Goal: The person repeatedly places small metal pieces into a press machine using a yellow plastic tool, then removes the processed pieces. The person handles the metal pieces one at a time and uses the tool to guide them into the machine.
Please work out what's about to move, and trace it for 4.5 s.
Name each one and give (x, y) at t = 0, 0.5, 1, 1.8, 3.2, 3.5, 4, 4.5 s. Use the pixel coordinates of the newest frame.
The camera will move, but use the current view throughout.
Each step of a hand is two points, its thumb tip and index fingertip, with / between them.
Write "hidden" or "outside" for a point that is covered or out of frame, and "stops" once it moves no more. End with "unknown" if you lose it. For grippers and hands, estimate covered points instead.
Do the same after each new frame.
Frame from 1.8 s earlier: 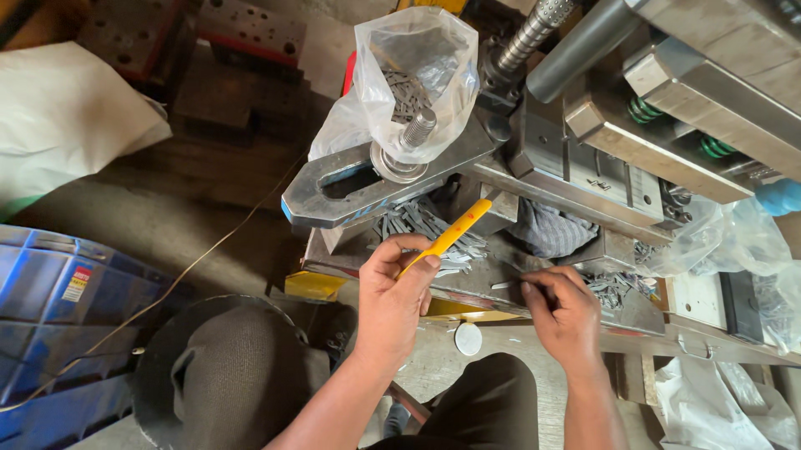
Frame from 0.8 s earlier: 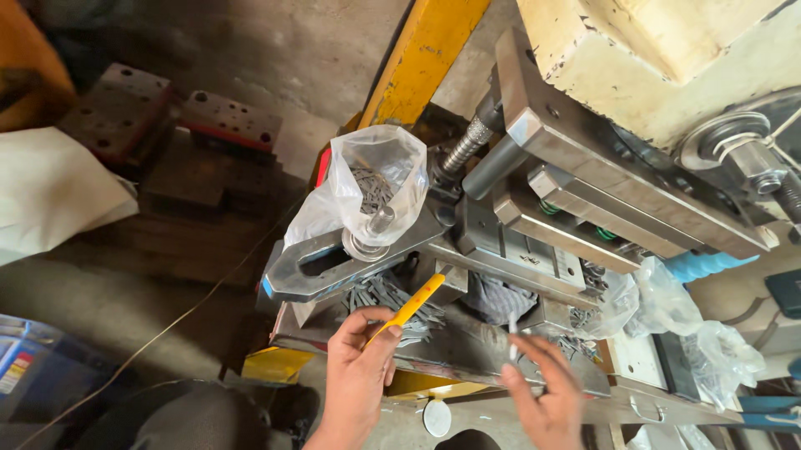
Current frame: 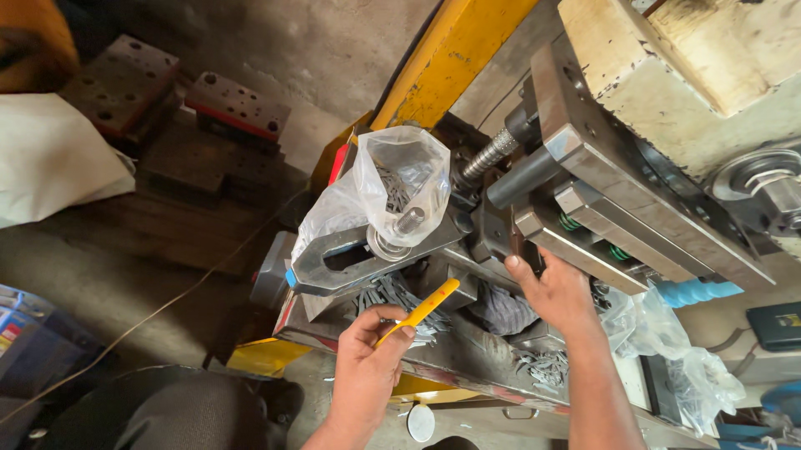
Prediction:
yellow utility knife: (424, 309) (423, 309) (428, 310) (418, 304) (511, 262) (513, 261) (501, 289) (411, 332)
left hand: (408, 332)/(406, 320) (408, 333)/(407, 319) (413, 334)/(411, 320) (401, 330)/(399, 320) (500, 262)/(503, 260) (503, 260)/(504, 258) (472, 300)/(474, 299) (382, 353)/(382, 347)
right hand: (508, 260)/(528, 241) (508, 262)/(530, 239) (516, 266)/(530, 229) (492, 279)/(530, 233) (478, 382)/(485, 361) (476, 383)/(485, 360) (482, 381)/(487, 366) (524, 313)/(564, 269)

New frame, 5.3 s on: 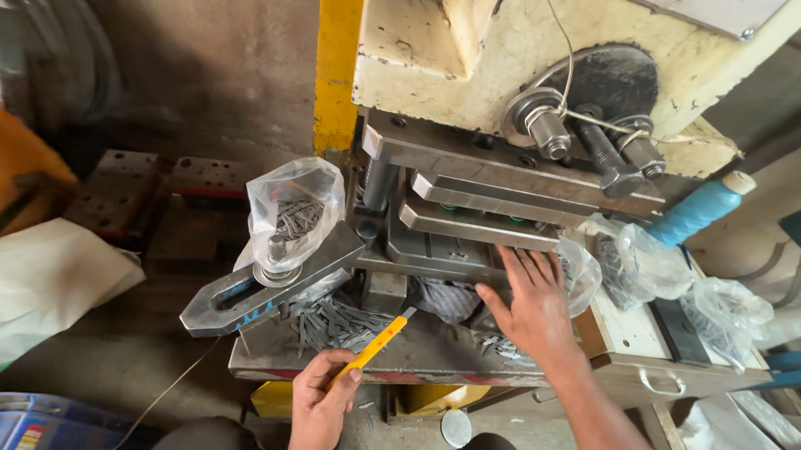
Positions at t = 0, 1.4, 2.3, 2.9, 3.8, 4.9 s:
left hand: (357, 372)/(355, 361) (358, 374)/(357, 365) (372, 373)/(369, 366) (371, 380)/(371, 369) (361, 388)/(360, 376) (366, 388)/(363, 376)
right hand: (479, 287)/(502, 242) (486, 287)/(495, 260) (493, 281)/(506, 254) (462, 264)/(493, 225) (452, 280)/(478, 233) (428, 395)/(450, 352)

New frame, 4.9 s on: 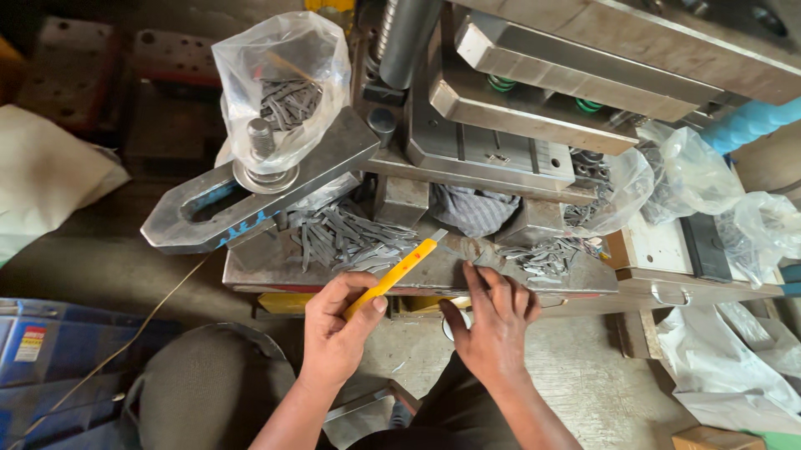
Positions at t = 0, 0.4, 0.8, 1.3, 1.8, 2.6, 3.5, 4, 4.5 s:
yellow utility knife: (399, 271) (399, 271) (400, 271) (403, 269) (405, 267) (406, 272) (409, 275) (414, 278) (402, 287)
small flat metal strip: hidden hidden hidden (528, 295) (514, 244) hidden (487, 132) hidden hidden
left hand: (382, 302)/(378, 290) (382, 303)/(379, 291) (384, 303)/(380, 291) (388, 298)/(387, 288) (393, 293)/(392, 285) (396, 302)/(396, 291) (399, 306)/(396, 296) (405, 307)/(404, 294) (392, 315)/(391, 306)
right hand: (444, 307)/(471, 266) (477, 298)/(508, 254) (456, 299)/(464, 278) (515, 279)/(521, 271) (517, 268)/(524, 249) (496, 145)/(521, 99) (488, 158)/(539, 114) (483, 165)/(531, 109) (497, 162)/(552, 102)

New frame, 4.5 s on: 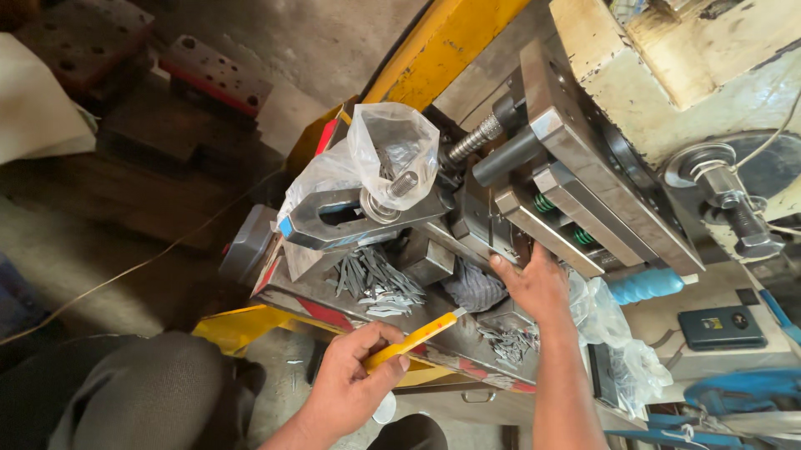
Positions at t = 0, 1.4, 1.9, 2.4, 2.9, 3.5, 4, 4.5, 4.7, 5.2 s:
yellow utility knife: (417, 337) (412, 329) (384, 347) (359, 365) (363, 359) (380, 362) (395, 311) (463, 248) (461, 243) (423, 276)
left hand: (403, 361)/(402, 353) (404, 345)/(403, 332) unknown

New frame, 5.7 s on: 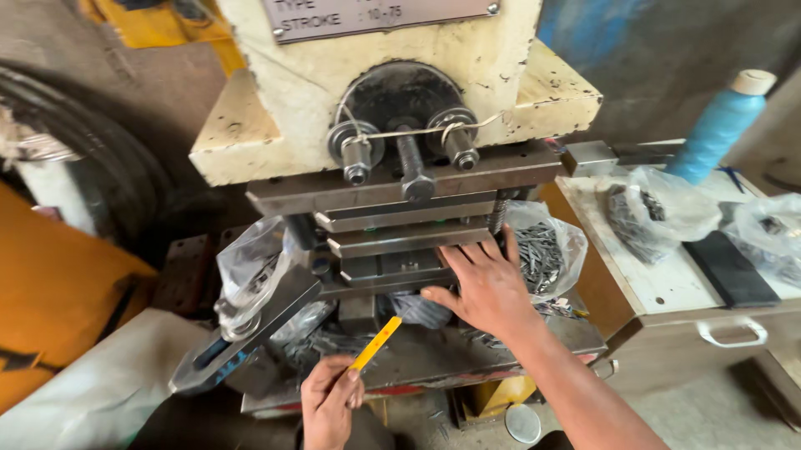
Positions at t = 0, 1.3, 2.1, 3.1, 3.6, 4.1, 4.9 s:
yellow utility knife: (374, 345) (370, 339) (385, 260) (382, 341) (406, 336) (405, 332) (395, 352)
left hand: (353, 372)/(354, 364) (348, 367)/(350, 359) (376, 263)/(378, 261) (360, 366)/(360, 362) (389, 361)/(390, 353) (388, 355)/(391, 346) (379, 376)/(382, 375)
right hand: (425, 294)/(443, 246) (495, 360)/(498, 348) (490, 356)/(492, 346) (428, 315)/(440, 264) (449, 268)/(449, 240) (452, 250)/(452, 219) (448, 269)/(459, 226)

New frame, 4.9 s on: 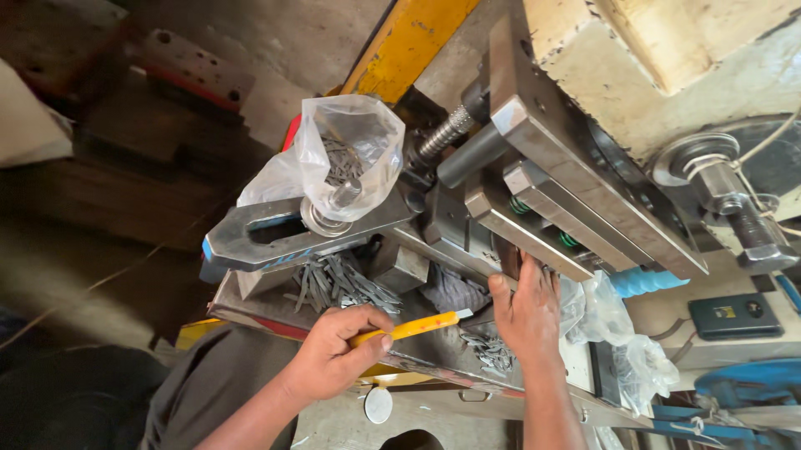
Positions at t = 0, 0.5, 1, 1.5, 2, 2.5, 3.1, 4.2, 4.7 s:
yellow utility knife: (416, 328) (417, 329) (418, 329) (417, 330) (414, 330) (407, 333) (379, 324) hidden hidden
left hand: (388, 342)/(385, 341) (389, 342)/(392, 341) (388, 345)/(392, 342) (388, 344)/(389, 341) (386, 344)/(387, 343) (373, 348)/(375, 343) (344, 342)/(346, 333) unknown
right hand: (494, 277)/(524, 246) (494, 265)/(523, 235) (494, 260)/(518, 240) (490, 261)/(522, 236) (481, 271)/(526, 242) (493, 305)/(524, 276) (483, 398)/(489, 388) (443, 385)/(448, 364) unknown

